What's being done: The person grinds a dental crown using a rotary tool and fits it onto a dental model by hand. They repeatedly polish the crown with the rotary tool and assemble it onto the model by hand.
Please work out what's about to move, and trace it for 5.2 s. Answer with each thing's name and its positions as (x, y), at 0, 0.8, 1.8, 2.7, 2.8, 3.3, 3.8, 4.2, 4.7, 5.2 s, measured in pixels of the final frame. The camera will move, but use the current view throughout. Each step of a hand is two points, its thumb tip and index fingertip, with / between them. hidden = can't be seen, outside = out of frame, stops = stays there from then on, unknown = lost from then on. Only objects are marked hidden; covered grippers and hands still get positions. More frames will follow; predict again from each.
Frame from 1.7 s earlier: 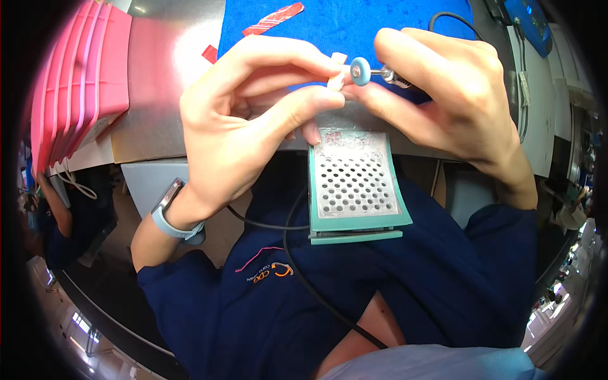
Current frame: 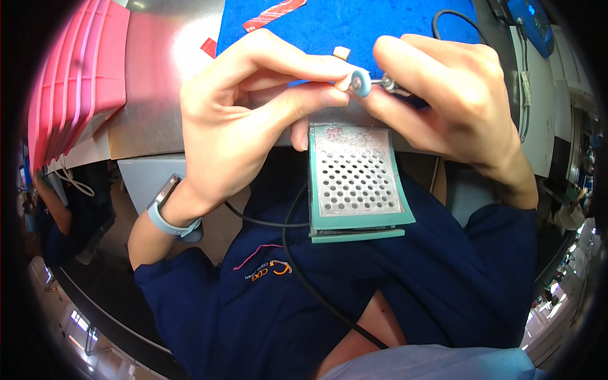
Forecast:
small white dental crown: hidden (344, 81) (345, 82) (308, 34) (299, 29) (304, 43) (325, 63) (340, 76) (347, 77) (347, 77)
grey rotary tool with blue wheel: (401, 88) (409, 72) (404, 84) (406, 14) (401, 21) (380, 14) (355, 8) stops
small beige tooth model: (341, 53) (341, 53) (341, 53) (341, 53) (341, 53) (346, 36) (339, 62) (353, 81) (359, 82) (359, 82)
right hand: (376, 91)/(383, 72) (373, 84)/(391, 62) (381, 92)/(381, 65) (384, 22)/(404, 8) (371, 25)/(386, 2) (360, 57)/(352, 31) (359, 81)/(351, 41) (355, 102)/(343, 59) (355, 109)/(350, 61) (359, 111)/(347, 64)

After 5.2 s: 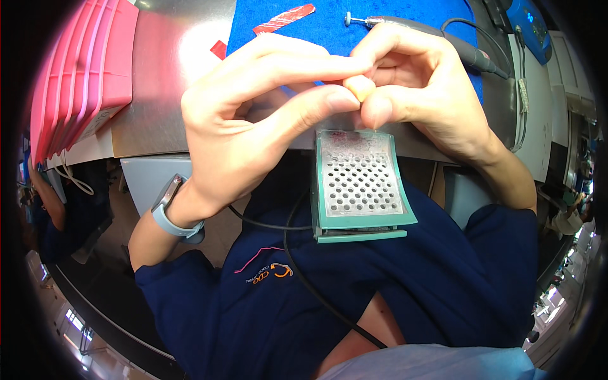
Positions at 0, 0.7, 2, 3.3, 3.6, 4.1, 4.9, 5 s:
small white dental crown: (354, 85) (350, 80) hidden (318, 42) (333, 62) (336, 65) (338, 79) (337, 80)
grey rotary tool with blue wheel: (410, 24) (410, 24) (410, 24) (410, 24) (403, 28) (413, 54) (395, 70) (393, 71)
small beige tooth model: (366, 89) (358, 87) (343, 73) (349, 46) hidden hidden hidden (343, 60)
left hand: (320, 94)/(340, 63) (314, 95)/(331, 65) (308, 87)/(324, 62) (302, 53)/(303, 24) (313, 70)/(316, 44) (318, 76)/(322, 49) (323, 93)/(322, 59) (323, 93)/(320, 60)
right hand: (365, 116)/(354, 72) (363, 101)/(353, 73) (356, 87)/(334, 79) (361, 59)/(353, 36) (381, 33)/(387, 6) (380, 64)/(390, 42) (362, 85)/(378, 53) (362, 86)/(378, 53)

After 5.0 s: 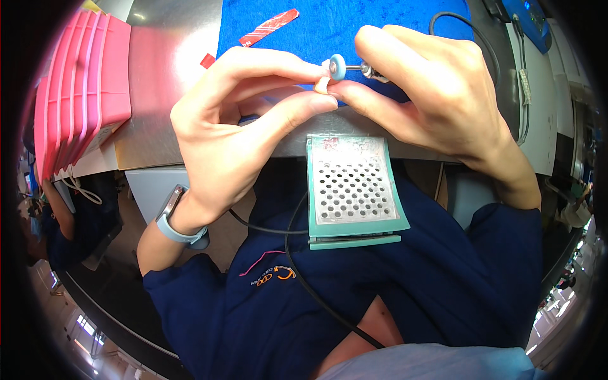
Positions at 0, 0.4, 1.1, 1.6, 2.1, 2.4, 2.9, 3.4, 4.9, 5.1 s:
small white dental crown: (322, 85) (325, 87) (327, 89) (329, 88) (331, 88) (333, 89) (333, 88) (332, 89) (335, 95) (334, 94)
grey rotary tool with blue wheel: (376, 73) (375, 80) (379, 87) (380, 88) (384, 82) (386, 83) (387, 83) (385, 88) (387, 98) (389, 86)
left hand: (310, 100)/(302, 68) (309, 103)/(301, 81) (309, 103)/(305, 82) (312, 103)/(305, 83) (308, 104)/(306, 83) (313, 106)/(310, 85) stops
right hand: (350, 89)/(362, 54) (351, 91)/(360, 59) (354, 89)/(364, 68) (360, 92)/(363, 66) (356, 91)/(367, 61) (359, 93)/(371, 64) (364, 93)/(376, 70) (367, 95)/(373, 71) (370, 95)/(374, 69) (367, 92)/(375, 63)

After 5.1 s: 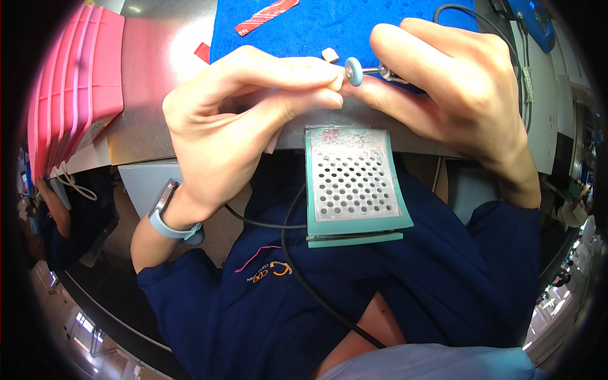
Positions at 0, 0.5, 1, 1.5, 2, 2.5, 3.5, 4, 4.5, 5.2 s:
small white dental crown: (336, 83) (334, 84) (333, 82) (296, 44) (318, 69) (336, 82) (334, 76) (328, 72) (323, 73) hidden
grey rotary tool with blue wheel: (395, 76) (388, 85) (391, 84) (423, 6) stops
small beige tooth model: (330, 55) (330, 55) (330, 55) (331, 59) (333, 64) (347, 88) (344, 77) (337, 73) stops
left hand: (307, 94)/(310, 77) (303, 94)/(306, 80) (301, 87)/(300, 67) (284, 60)/(279, 28) (301, 83)/(301, 51) (296, 100)/(310, 77) (299, 91)/(314, 59) (296, 90)/(314, 50) (299, 92)/(309, 55) (298, 96)/(313, 62)
right hand: (371, 82)/(381, 52) (372, 84)/(379, 58) (376, 81)/(384, 57) (341, 59)/(329, 33) (355, 75)/(341, 46) (356, 100)/(338, 63) (348, 97)/(332, 67) (348, 85)/(329, 69) (348, 89)/(320, 79) (342, 88)/(325, 88)

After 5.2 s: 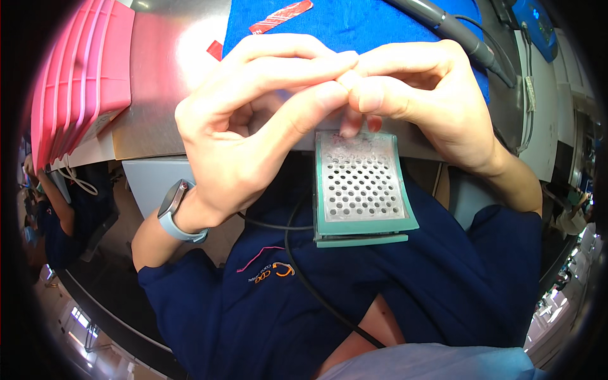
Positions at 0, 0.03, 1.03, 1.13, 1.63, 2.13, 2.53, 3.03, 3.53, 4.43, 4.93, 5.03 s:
small white dental crown: hidden hidden hidden hidden (321, 51) (327, 61) (325, 67) (336, 80) (342, 86) (341, 82) (342, 87) (342, 88)
grey rotary tool with blue wheel: (437, 20) (437, 20) (437, 20) (437, 20) (437, 20) (420, 8) (433, 31) (410, 69) (403, 81) (404, 77) (402, 87) (401, 90)
small beige tooth model: (350, 79) (349, 79) (344, 71) (343, 70) (350, 50) (358, 58) stops
left hand: (311, 99)/(326, 68) (311, 100)/(326, 68) (312, 94)/(328, 54) (310, 93)/(326, 52) (309, 63)/(309, 33) (312, 74)/(321, 47) (316, 81)/(316, 52) (323, 91)/(317, 58) (324, 95)/(321, 73) (322, 96)/(319, 69) (321, 96)/(316, 76) (325, 97)/(320, 76)
right hand: (354, 94)/(336, 93) (355, 93)/(336, 93) (352, 85)/(330, 93) (351, 83)/(329, 89) (361, 55)/(358, 27) (402, 12)/outside (401, 36)/(403, 8) (373, 85)/(386, 40) (371, 93)/(379, 49) (376, 87)/(377, 54) (372, 92)/(374, 62) (372, 92)/(379, 63)

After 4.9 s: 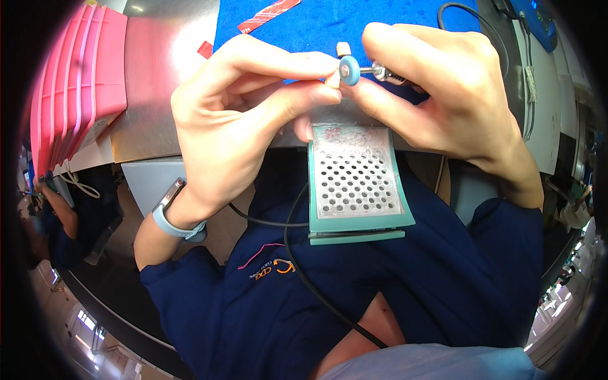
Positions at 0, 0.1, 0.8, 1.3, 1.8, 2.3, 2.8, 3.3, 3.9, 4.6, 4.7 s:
small white dental crown: (333, 80) (333, 81) (334, 82) (336, 83) (337, 84) (343, 84) (340, 83) (341, 76) (340, 79) (344, 80) (345, 81)
grey rotary tool with blue wheel: (393, 77) (393, 80) (394, 91) (397, 87) (396, 94) (405, 78) (402, 84) (424, 72) (398, 72) (400, 81) (401, 80)
left hand: (312, 90)/(305, 70) (316, 91)/(309, 70) (316, 92)/(310, 72) (314, 94)/(314, 73) (316, 93)/(318, 68) (316, 92)/(318, 73) (316, 92)/(318, 73) (325, 89)/(322, 57) (317, 91)/(309, 75) stops
right hand: (365, 85)/(365, 53) (366, 84)/(370, 54) (365, 91)/(368, 59) (372, 86)/(374, 53) (375, 93)/(379, 65) (379, 86)/(383, 51) (382, 88)/(382, 58) (381, 81)/(393, 49) (371, 83)/(376, 51) (376, 89)/(375, 58) (378, 89)/(377, 58)

